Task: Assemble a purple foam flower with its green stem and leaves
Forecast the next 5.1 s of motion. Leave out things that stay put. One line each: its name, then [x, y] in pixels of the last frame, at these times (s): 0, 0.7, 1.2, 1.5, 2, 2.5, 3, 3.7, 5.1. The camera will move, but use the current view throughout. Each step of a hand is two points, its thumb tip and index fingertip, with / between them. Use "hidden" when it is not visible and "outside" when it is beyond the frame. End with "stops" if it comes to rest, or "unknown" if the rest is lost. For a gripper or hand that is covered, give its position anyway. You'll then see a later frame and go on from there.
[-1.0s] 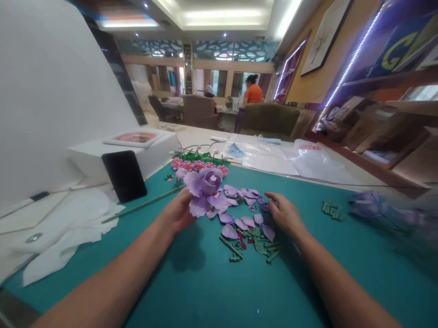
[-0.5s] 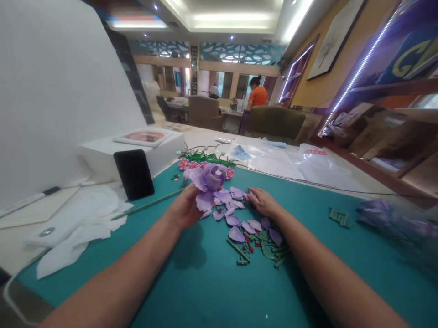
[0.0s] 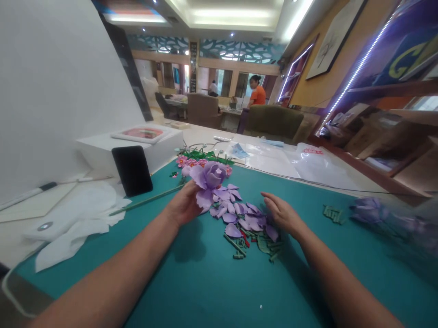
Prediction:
purple flower head: [209, 181] [215, 186] [225, 199] [228, 202] [230, 203] [231, 198] [231, 197] [229, 193] [222, 186]
purple petal piece: hidden hidden [252, 208] [257, 193] [259, 188] [253, 192] [251, 192] [254, 189] [254, 194]
left hand: [210, 184]/[213, 176] [215, 189]/[216, 181] [224, 201]/[224, 192] [229, 205]/[229, 199] [227, 208]/[227, 200] [230, 208]/[228, 203] [229, 207]/[228, 205] [230, 202]/[230, 201] [220, 197]/[223, 197]
right hand: [264, 201]/[258, 196] [257, 206]/[253, 207] [257, 205]/[254, 208] [258, 196]/[258, 198] [263, 191]/[260, 196] [256, 197]/[255, 200] [256, 197]/[254, 199] [258, 195]/[256, 194] [262, 196]/[260, 200]

